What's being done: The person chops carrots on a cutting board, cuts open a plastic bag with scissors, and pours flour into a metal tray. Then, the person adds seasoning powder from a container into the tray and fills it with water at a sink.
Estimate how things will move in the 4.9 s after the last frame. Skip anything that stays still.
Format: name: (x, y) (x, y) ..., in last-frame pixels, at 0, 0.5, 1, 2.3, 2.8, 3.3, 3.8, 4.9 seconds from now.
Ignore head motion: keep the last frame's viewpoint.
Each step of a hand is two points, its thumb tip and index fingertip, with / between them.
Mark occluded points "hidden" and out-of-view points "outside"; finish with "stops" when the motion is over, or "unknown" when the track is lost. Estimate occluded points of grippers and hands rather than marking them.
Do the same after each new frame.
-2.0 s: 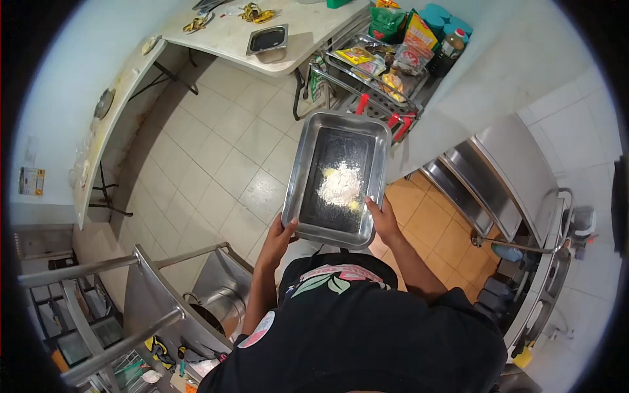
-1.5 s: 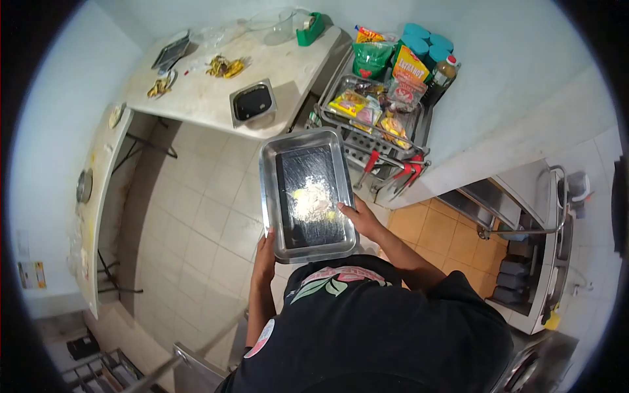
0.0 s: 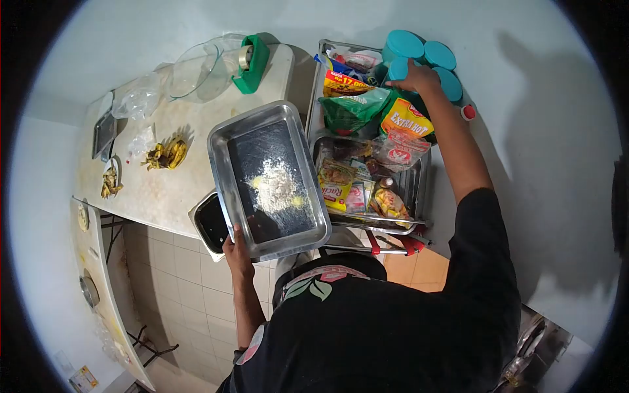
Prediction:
rectangular metal tray: (268, 181) (260, 181) (268, 179) (258, 146) (248, 140) stops
translucent teal seasoning container: (396, 84) (395, 85) (413, 71) (394, 78) (399, 74) (309, 178) (192, 318) (176, 336)
round turquoise lid: (399, 69) (400, 70) (429, 46) (406, 64) (429, 41) (378, 125) (169, 334) (148, 361)
left hand: (235, 225)/(249, 226) (228, 227)/(241, 227) (233, 224)/(246, 223) (246, 179)/(243, 181) (240, 173)/(236, 176) (288, 187)/(239, 148) (265, 308)/(234, 253) (229, 335)/(200, 285)
right hand: (388, 85)/(409, 61) (398, 87)/(409, 56) (418, 55)/(433, 33) (401, 78)/(416, 48) (423, 53)/(441, 22) (407, 140)/(416, 43) (247, 335)/(211, 277) (233, 349)/(169, 315)

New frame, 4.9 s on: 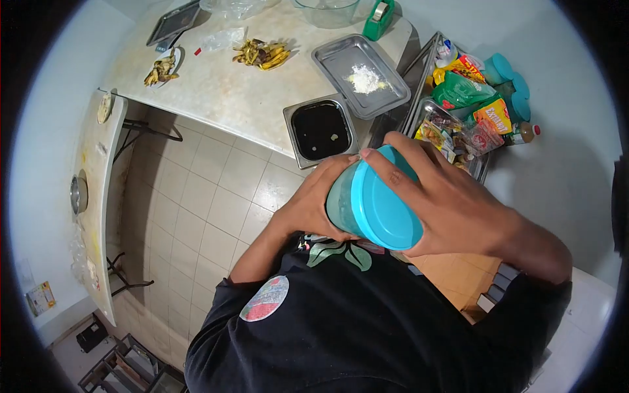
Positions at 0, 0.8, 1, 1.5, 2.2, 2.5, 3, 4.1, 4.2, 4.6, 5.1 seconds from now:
translucent teal seasoning container: (343, 201) (416, 206) (425, 208) (409, 199) (211, 165) (192, 163) (209, 138) (253, 116) (252, 117) (252, 111) (251, 110)
round turquoise lid: (389, 199) (451, 202) (462, 218) (446, 202) (234, 154) (193, 135) (257, 85) (267, 84) stops
clear plastic spoon: hidden hidden hidden hidden hidden hidden (200, 133) hidden hidden (227, 93) (224, 92)
left hand: (355, 238)/(358, 158) (415, 235)/(437, 165) (419, 234)/(454, 177) (408, 229)/(435, 158) (220, 195)/(235, 127) (194, 190)/(222, 126) (192, 152)/(200, 129) (257, 132)/(241, 102) (259, 132)/(247, 102) stops
right hand: (403, 240)/(367, 156) (462, 238)/(447, 163) (483, 235)/(450, 210) (463, 221)/(437, 185) (233, 159)/(196, 167) (190, 145)/(155, 162) (258, 99)/(245, 72) (235, 100)/(230, 93) (235, 103)/(231, 95) (235, 96)/(227, 87) (232, 96)/(227, 92)

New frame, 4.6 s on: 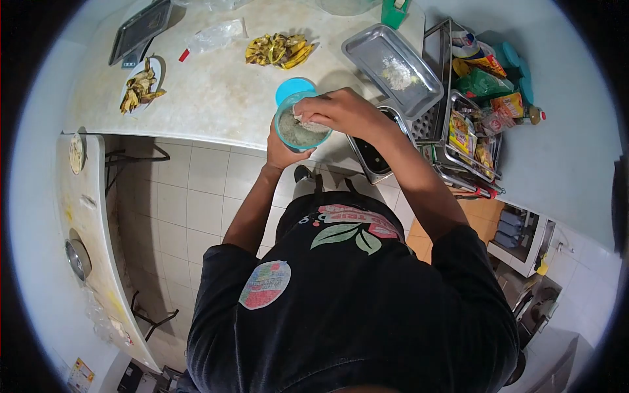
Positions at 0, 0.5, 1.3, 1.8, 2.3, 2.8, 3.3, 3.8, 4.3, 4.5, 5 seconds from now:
clear plastic spoon: (298, 118) (299, 116) (315, 102) (311, 104) (316, 99) (381, 65) (418, 63) (410, 73) (293, 118) (297, 116) (302, 123)
left hand: (313, 148)/(288, 112) (313, 148)/(289, 111) (313, 149)/(288, 113) (312, 149)/(287, 113) (311, 148)/(287, 114) (310, 150)/(290, 116) (311, 149)/(294, 121) (318, 150)/(297, 120) (313, 156)/(279, 118) (305, 152)/(281, 119) (297, 103)/(310, 78)
right hand: (310, 121)/(296, 111) (313, 124)/(306, 119) (349, 104)/(350, 98) (341, 99)/(345, 95) (359, 88)/(360, 86) (438, 73)/(438, 73) (440, 81)/(444, 81) (447, 91)/(449, 93) (313, 129)/(314, 125) (318, 116)/(319, 115) (371, 117)/(372, 100)

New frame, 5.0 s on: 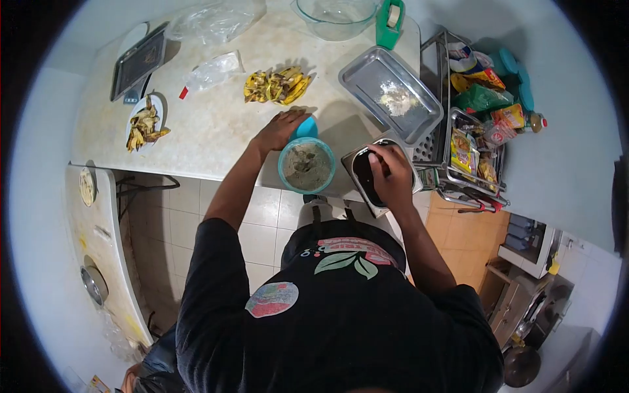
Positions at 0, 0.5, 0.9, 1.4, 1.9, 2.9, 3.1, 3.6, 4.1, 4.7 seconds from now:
translucent teal seasoning container: (307, 165) (307, 165) (311, 183) (305, 170) (400, 310) (495, 283) (507, 270) (502, 262) (505, 257) (494, 268)
round turquoise lid: (306, 127) (323, 166) (322, 169) (305, 160) (276, 228) (544, 272) (547, 266) (543, 265) (545, 273) (534, 274)
clear plastic spoon: (306, 160) (305, 162) (304, 163) (304, 165) (410, 380) hidden hidden hidden hidden hidden
left hand: (299, 140)/(309, 114) (313, 195)/(331, 139) (317, 194)/(332, 143) (320, 191)/(301, 126) (260, 118)/(348, 134) (524, 294)/(556, 259) (529, 289)/(556, 251) (526, 286)/(553, 253) (528, 295)/(556, 257) (514, 295)/(545, 265)
right hand: (369, 161)/(370, 143) (329, 213)/(340, 180) (303, 201)/(334, 157) (306, 205)/(332, 160) (430, 319)/(461, 252) (511, 292)/(527, 238) (519, 288)/(537, 235) (516, 284)/(530, 234) (516, 288)/(536, 239) (514, 289)/(517, 240)

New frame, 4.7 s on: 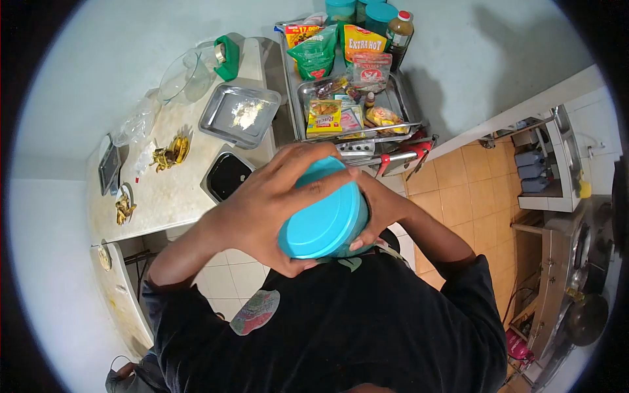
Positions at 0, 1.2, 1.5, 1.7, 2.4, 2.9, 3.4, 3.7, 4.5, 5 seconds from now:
translucent teal seasoning container: (360, 228) (331, 237) (311, 242) (297, 237) (271, 231) (274, 237) (278, 235) (291, 224) (312, 125) (318, 41)
round turquoise lid: (319, 209) (282, 231) (261, 249) (238, 238) (201, 222) (204, 236) (216, 237) (239, 196) (345, 82) outside
left hand: (306, 260)/(354, 177) (289, 294)/(283, 188) (248, 257)/(277, 258) (211, 245)/(243, 263) (197, 272)/(212, 188) (199, 269)/(219, 210) (202, 267)/(230, 225) (209, 245)/(201, 167) (276, 123)/(310, 118) (271, 49)/(306, 46)
right hand: (355, 252)/(313, 171) (329, 250)/(280, 208) (305, 257)/(253, 218) (283, 251)/(237, 211) (248, 238)/(217, 199) (248, 239)/(217, 211) (258, 245)/(221, 213) (277, 220)/(246, 170) (352, 105)/(301, 27) (344, 25)/outside

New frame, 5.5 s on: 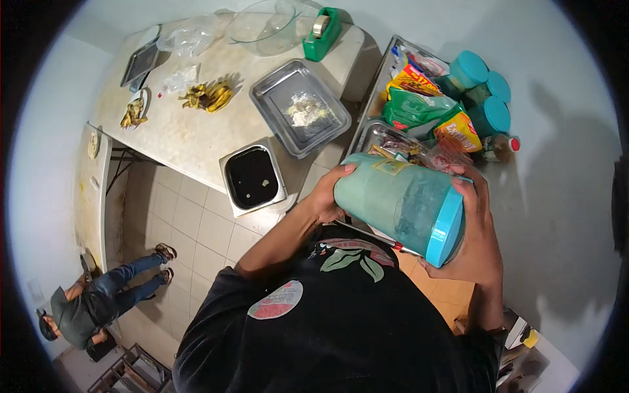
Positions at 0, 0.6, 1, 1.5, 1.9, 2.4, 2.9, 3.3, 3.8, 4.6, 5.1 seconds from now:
rectangular metal tray: (300, 107) (300, 107) (300, 107) (300, 107) (300, 107) (300, 107) (300, 107) (297, 107) (301, 99) (358, 252) (416, 335)
translucent teal seasoning container: (388, 201) (360, 204) (446, 126) (467, 87) (457, 96) (454, 99) (447, 99) hidden hidden hidden hidden
round turquoise lid: (447, 223) (412, 209) (520, 143) (488, 74) (468, 91) (464, 93) (468, 96) (468, 96) (468, 96) hidden hidden
left hand: (349, 163)/(372, 169) (329, 179)/(358, 181) (352, 126)/(388, 132) (284, 201)/(318, 185) (291, 198)/(324, 179) (287, 195)/(319, 177) (191, 218)/(210, 194) (160, 202)/(171, 188) (167, 182)/(179, 169) (231, 249)/(253, 232) (371, 298)/(383, 297)
right hand: (426, 256)/(449, 178) (391, 237)/(419, 168) (492, 167)/(519, 91) (481, 88)/(486, 52) (466, 104)/(466, 72) (467, 104)/(463, 77) (313, 150)/(334, 143) (322, 137)/(330, 139) (320, 134)/(329, 131) (365, 287)/(366, 279) (400, 356)/(401, 349)

